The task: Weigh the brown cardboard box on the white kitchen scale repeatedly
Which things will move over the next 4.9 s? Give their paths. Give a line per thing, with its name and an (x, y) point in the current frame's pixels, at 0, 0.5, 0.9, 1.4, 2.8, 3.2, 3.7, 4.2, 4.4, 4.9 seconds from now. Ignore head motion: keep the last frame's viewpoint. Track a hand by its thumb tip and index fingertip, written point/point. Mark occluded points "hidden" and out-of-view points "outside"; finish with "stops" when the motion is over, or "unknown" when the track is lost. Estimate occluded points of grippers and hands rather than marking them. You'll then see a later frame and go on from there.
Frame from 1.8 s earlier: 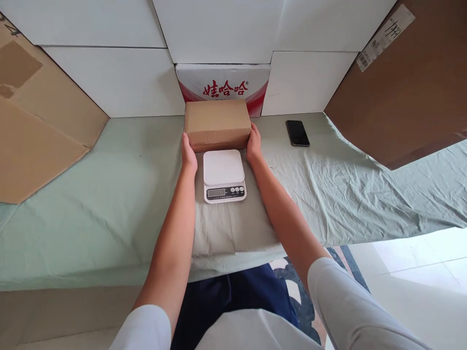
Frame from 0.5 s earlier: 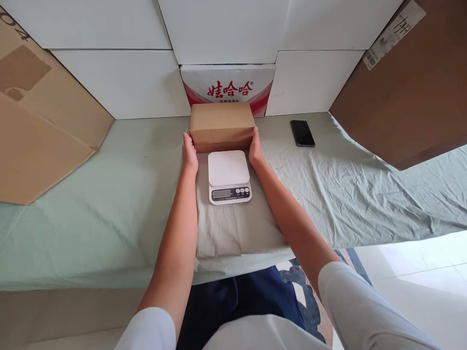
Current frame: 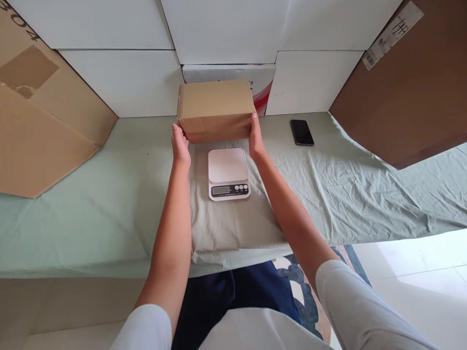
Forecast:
small brown cardboard box: (217, 111) (229, 144) (227, 148) stops
left hand: (169, 124)/(188, 115) (182, 173)/(199, 154) (182, 175)/(196, 157) (183, 176)/(196, 156) (140, 171)/(153, 148) (144, 168)/(157, 148) (147, 166)/(158, 148) (148, 170)/(160, 147) (148, 169)/(161, 147) (166, 167)/(177, 147)
right hand: (254, 113)/(246, 103) (258, 166)/(263, 141) (258, 166)/(260, 144) (258, 166)/(260, 143) (288, 154)/(286, 139) (288, 154)/(285, 140) (288, 154)/(284, 140) (286, 154)/(281, 141) (287, 154)/(280, 141) (282, 155)/(275, 142)

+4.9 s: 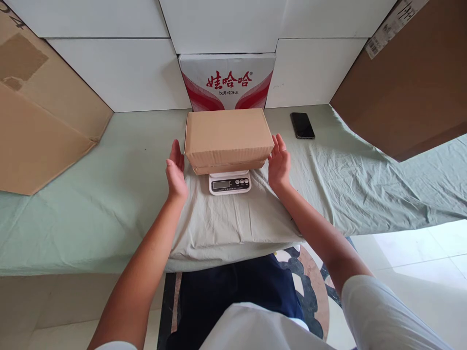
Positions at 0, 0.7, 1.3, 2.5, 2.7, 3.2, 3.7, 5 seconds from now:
small brown cardboard box: (229, 140) (229, 140) (229, 137) (224, 119) (225, 119) (225, 119) (225, 119) (226, 141)
left hand: (165, 160)/(176, 140) (173, 162)/(185, 142) (178, 161)/(195, 140) (186, 124)/(197, 119) (188, 123)/(196, 117) (180, 127)/(189, 121) (188, 125)/(199, 120) (185, 179)/(193, 153)
right hand: (284, 146)/(276, 134) (279, 147)/(269, 136) (275, 144)/(260, 135) (255, 118)/(247, 113) (256, 119)/(248, 113) (263, 121)/(259, 116) unknown

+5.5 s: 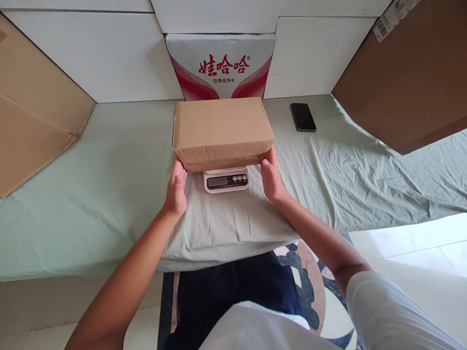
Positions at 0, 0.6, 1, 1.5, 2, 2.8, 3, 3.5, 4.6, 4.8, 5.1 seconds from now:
small brown cardboard box: (223, 133) (223, 133) (223, 133) (223, 133) (223, 133) (223, 133) (223, 133) (223, 133) (221, 99) (222, 106) (220, 106)
left hand: (178, 175)/(188, 147) (132, 177)/(147, 141) (126, 180)/(146, 143) (128, 181)/(147, 143) (127, 181)/(149, 143) (129, 182)/(149, 144) (127, 181)/(149, 144) (138, 177)/(154, 144) (183, 113)/(191, 111) (188, 116)/(195, 118) (185, 115)/(192, 117)
right hand: (263, 158)/(260, 135) (301, 150)/(299, 128) (302, 148)/(295, 132) (300, 148)/(292, 133) (300, 146)/(289, 133) (297, 146)/(287, 134) (297, 146)/(286, 135) (289, 145)/(280, 137) (251, 105)/(250, 96) (253, 108)/(250, 103) (251, 108)/(251, 105)

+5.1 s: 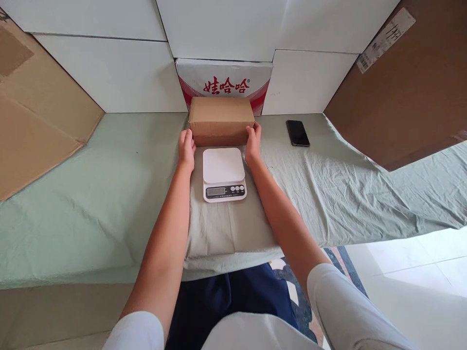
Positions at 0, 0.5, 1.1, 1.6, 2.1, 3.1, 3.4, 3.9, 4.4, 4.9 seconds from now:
small brown cardboard box: (222, 122) (221, 121) (221, 121) (221, 121) (221, 122) (221, 116) (225, 144) stops
left hand: (189, 128)/(195, 129) (188, 129)/(191, 124) (188, 130)/(195, 125) (171, 127)/(177, 123) (192, 130)/(198, 127) (187, 152)/(189, 130) (187, 181)/(191, 160) (183, 179)/(186, 160) (183, 180)/(184, 162) unknown
right hand: (250, 124)/(250, 121) (255, 127)/(254, 122) (249, 127)/(248, 120) (265, 126)/(264, 122) (247, 128)/(241, 125) (255, 141)/(256, 116) (256, 174)/(259, 148) stops

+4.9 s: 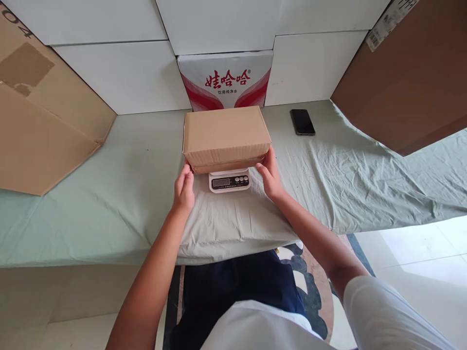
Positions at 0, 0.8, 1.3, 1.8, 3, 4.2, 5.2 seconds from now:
small brown cardboard box: (227, 139) (226, 139) (225, 140) (226, 139) (226, 140) (226, 139) (220, 117)
right hand: (257, 163)/(261, 139) (295, 145)/(295, 128) (260, 160)/(257, 139) (259, 160)/(257, 139) (271, 151)/(268, 139) (269, 155)/(263, 138) (249, 115)/(250, 111)

